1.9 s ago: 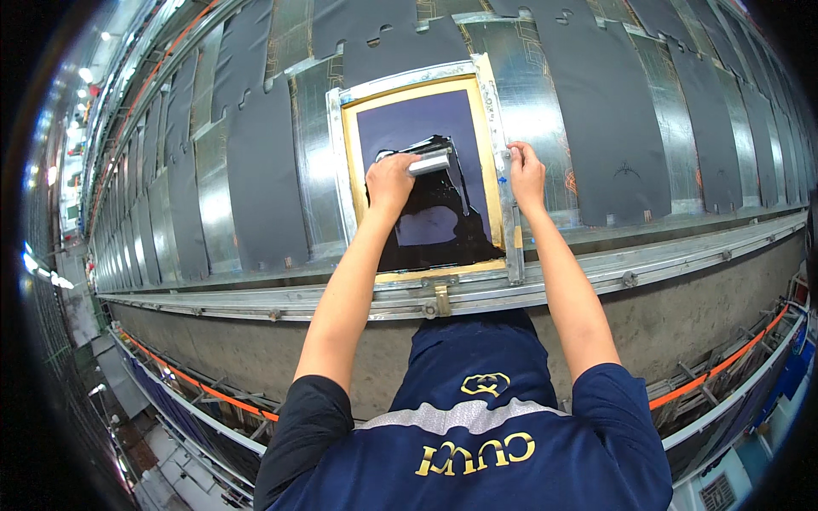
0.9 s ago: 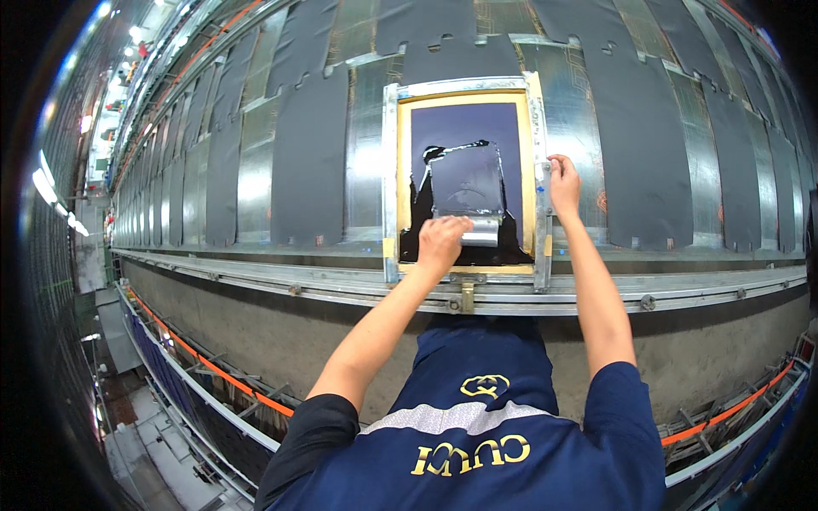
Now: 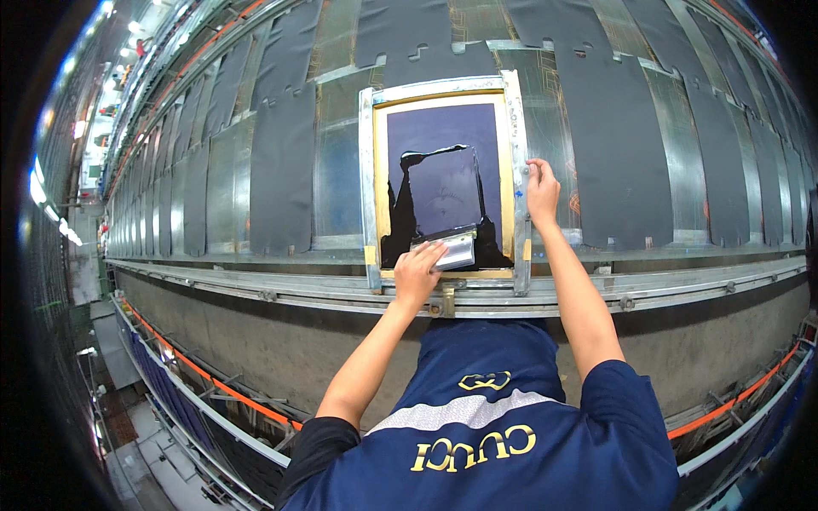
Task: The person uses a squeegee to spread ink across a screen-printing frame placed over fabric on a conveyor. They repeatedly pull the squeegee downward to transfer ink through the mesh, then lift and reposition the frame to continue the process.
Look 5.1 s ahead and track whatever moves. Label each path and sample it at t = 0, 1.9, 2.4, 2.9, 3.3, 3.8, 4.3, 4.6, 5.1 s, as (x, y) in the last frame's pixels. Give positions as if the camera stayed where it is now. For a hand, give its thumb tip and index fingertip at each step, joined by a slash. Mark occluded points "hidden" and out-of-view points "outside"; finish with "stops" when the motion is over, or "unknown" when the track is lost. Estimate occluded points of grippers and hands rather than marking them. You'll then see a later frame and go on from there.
screen-printing frame with purple mesh: (445, 181) (442, 182) (302, 197) (287, 203) (286, 201) (288, 199) (288, 199) (291, 202) (201, 205)
metal-handled squeegee: (446, 250) (449, 246) (308, 248) (283, 268) (281, 195) (283, 239) (287, 215) (286, 252) (217, 249)
left hand: (434, 271)/(447, 248) (435, 262)/(448, 242) (302, 260)/(308, 244) (277, 280)/(281, 265) (273, 204)/(278, 194) (276, 237)/(282, 232) (278, 216)/(285, 211) (281, 258)/(284, 247) (213, 261)/(213, 249)
right hand: (534, 164)/(531, 162) (533, 152)/(531, 149) (363, 172)/(365, 169) (336, 184)/(338, 182) (336, 182)/(339, 180) (337, 182)/(340, 181) (338, 182)/(342, 180) (339, 174)/(342, 172) (220, 188)/(225, 186)

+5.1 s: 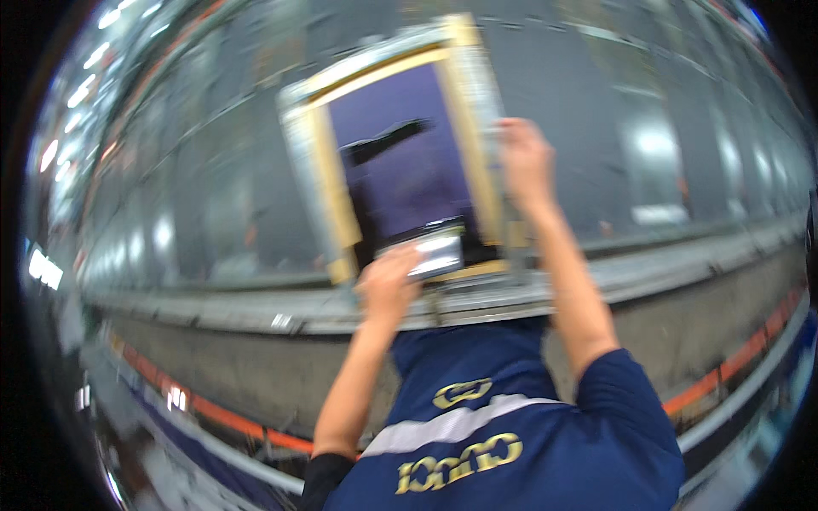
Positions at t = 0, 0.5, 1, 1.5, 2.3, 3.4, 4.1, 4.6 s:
screen-printing frame with purple mesh: (401, 158) (350, 174) (338, 182) (346, 179) (330, 192) (331, 194) (232, 213) (225, 220)
metal-handled squeegee: (427, 254) (337, 255) (328, 258) (340, 235) (321, 196) (328, 241) (239, 257) (226, 270)
left hand: (408, 279)/(421, 254) (320, 273)/(329, 250) (315, 277)/(320, 253) (325, 254)/(327, 232) (310, 205)/(316, 192) (320, 241)/(329, 235) (237, 268)/(237, 254) (223, 278)/(224, 267)
right hand: (507, 127)/(498, 128) (394, 165)/(394, 162) (384, 173)/(384, 171) (406, 160)/(405, 157) (396, 168)/(397, 166) (399, 166)/(400, 164) (263, 192)/(267, 189) (252, 200)/(255, 198)

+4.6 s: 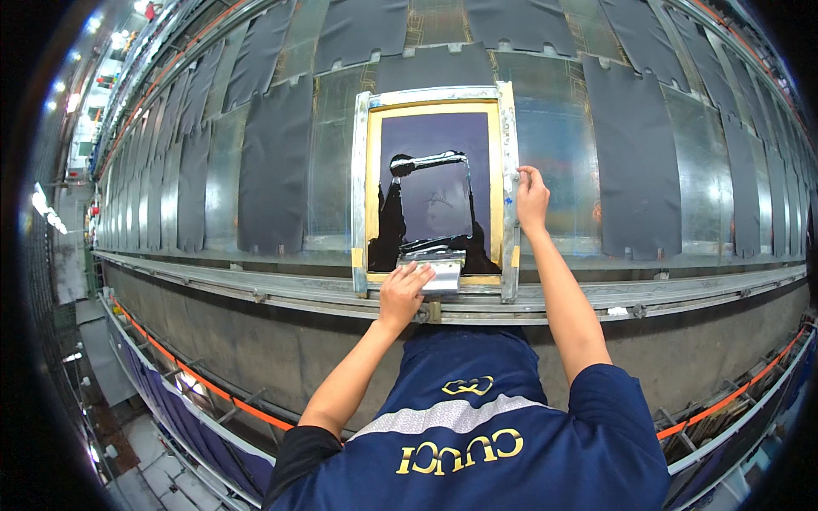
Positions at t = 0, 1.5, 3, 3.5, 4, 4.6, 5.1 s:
screen-printing frame with purple mesh: (436, 190) (437, 189) (278, 201) (281, 202) (280, 201) (267, 198) (201, 213)
metal-handled squeegee: (432, 272) (438, 241) (273, 194) (274, 244) (280, 202) (267, 253) (203, 252)
left hand: (417, 286)/(433, 268) (423, 241)/(437, 234) (264, 205)/(269, 193) (266, 244)/(272, 235) (269, 201)/(275, 194) (262, 266)/(263, 249) (203, 262)/(203, 249)
right hand: (524, 172)/(522, 171) (527, 171)/(524, 169) (331, 182)/(334, 179) (334, 182)/(338, 181) (333, 182)/(336, 181) (307, 170)/(310, 166) (224, 197)/(227, 195)

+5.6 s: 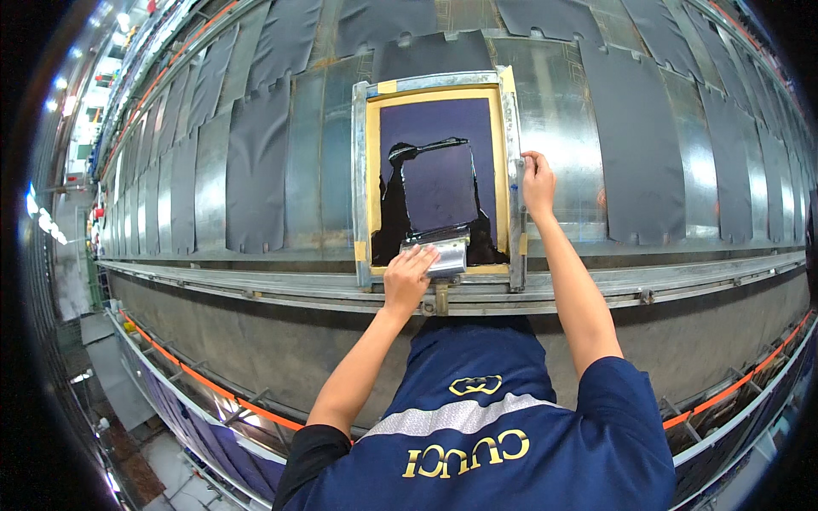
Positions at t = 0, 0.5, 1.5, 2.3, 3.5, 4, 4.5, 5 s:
screen-printing frame with purple mesh: (438, 178) (439, 176) (439, 178) (292, 190) (258, 200) (259, 198) (261, 198) (223, 201)
metal-handled squeegee: (436, 257) (437, 169) (442, 201) (302, 247) (253, 191) (255, 204) (258, 235) (229, 251)
left hand: (423, 272)/(437, 252) (419, 179)/(431, 165) (428, 200)/(439, 194) (294, 259)/(300, 243) (244, 196)/(250, 188) (246, 208)/(250, 200) (251, 235)/(257, 231) (228, 259)/(227, 246)
right hand: (529, 156)/(525, 155) (529, 158)/(525, 157) (531, 159)/(527, 157) (353, 160)/(356, 160) (305, 178)/(307, 176) (305, 177)/(308, 176) (308, 176)/(311, 174) (248, 172)/(253, 170)

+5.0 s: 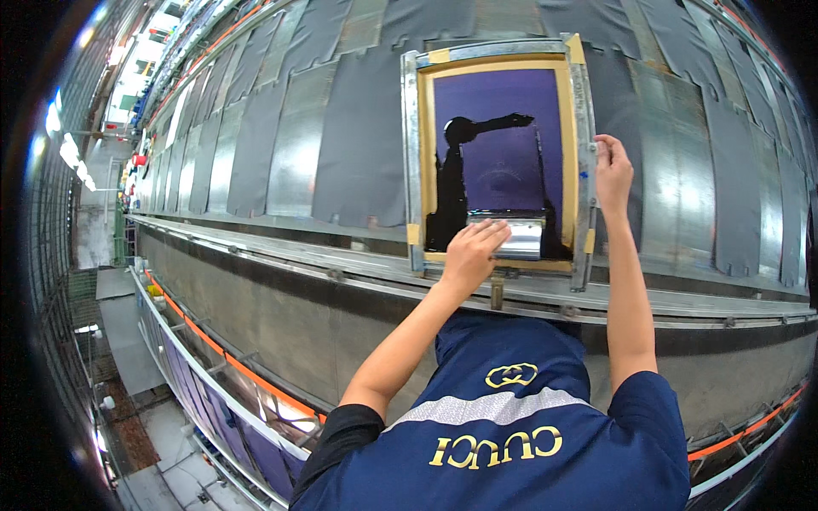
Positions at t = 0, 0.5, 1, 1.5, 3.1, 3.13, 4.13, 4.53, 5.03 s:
screen-printing frame with purple mesh: (497, 160) (370, 162) (375, 163) (374, 162) (266, 169) (264, 170) stops
metal-handled squeegee: (506, 239) (368, 228) (367, 195) (365, 206) (261, 216) (259, 216) (256, 183) (255, 177) (257, 188)
left hand: (493, 251)/(508, 231) (356, 239)/(368, 222) (351, 199)/(364, 190) (353, 208)/(365, 199) (257, 225)/(260, 210) (255, 226)/(258, 211) (248, 185)/(254, 178) (249, 180)/(253, 172) (250, 192)/(255, 185)
right hand: (601, 143)/(597, 141) (454, 149)/(454, 148) (457, 152)/(456, 152) (456, 154)/(456, 153) (308, 153)/(311, 152) (304, 153)/(307, 152) (297, 159)/(301, 158) stops

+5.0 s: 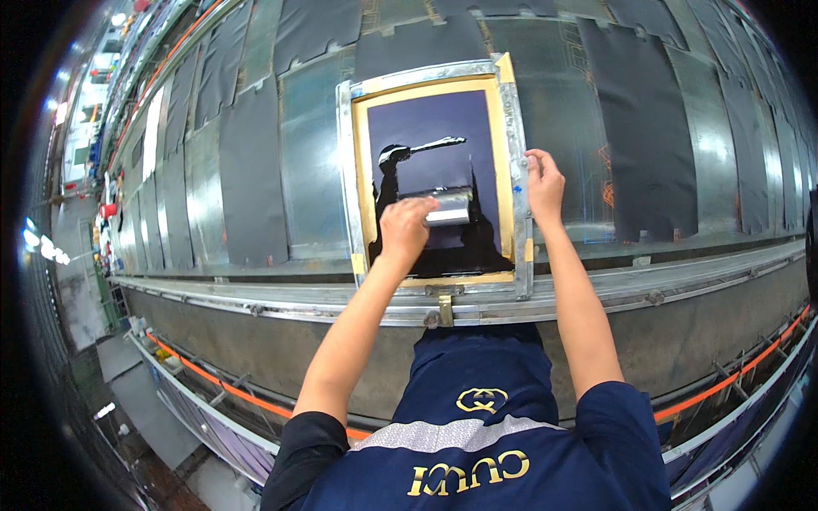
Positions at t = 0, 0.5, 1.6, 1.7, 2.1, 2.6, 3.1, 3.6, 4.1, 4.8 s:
screen-printing frame with purple mesh: (435, 179) (420, 181) (268, 209) (267, 208) (266, 208) (266, 210) (272, 209) (202, 222) (185, 232) (190, 231)
metal-handled squeegee: (438, 208) (419, 257) (267, 248) (264, 216) (267, 242) (265, 187) (273, 262) (212, 263) (193, 269) (185, 231)
left hand: (420, 216)/(435, 203) (409, 274)/(417, 249) (261, 255)/(265, 242) (255, 227)/(258, 213) (259, 246)/(264, 238) (255, 196)/(260, 186) (267, 269)/(270, 258) (212, 274)/(210, 261) (193, 280)/(191, 269) (183, 234)/(183, 229)
right hand: (533, 156)/(530, 154) (520, 139)/(518, 137) (318, 184)/(321, 182) (316, 184)/(320, 181) (315, 184)/(319, 180) (315, 186)/(319, 183) (318, 176)/(321, 173) (220, 201)/(224, 197) (201, 218)/(204, 216) (206, 218)/(209, 215)

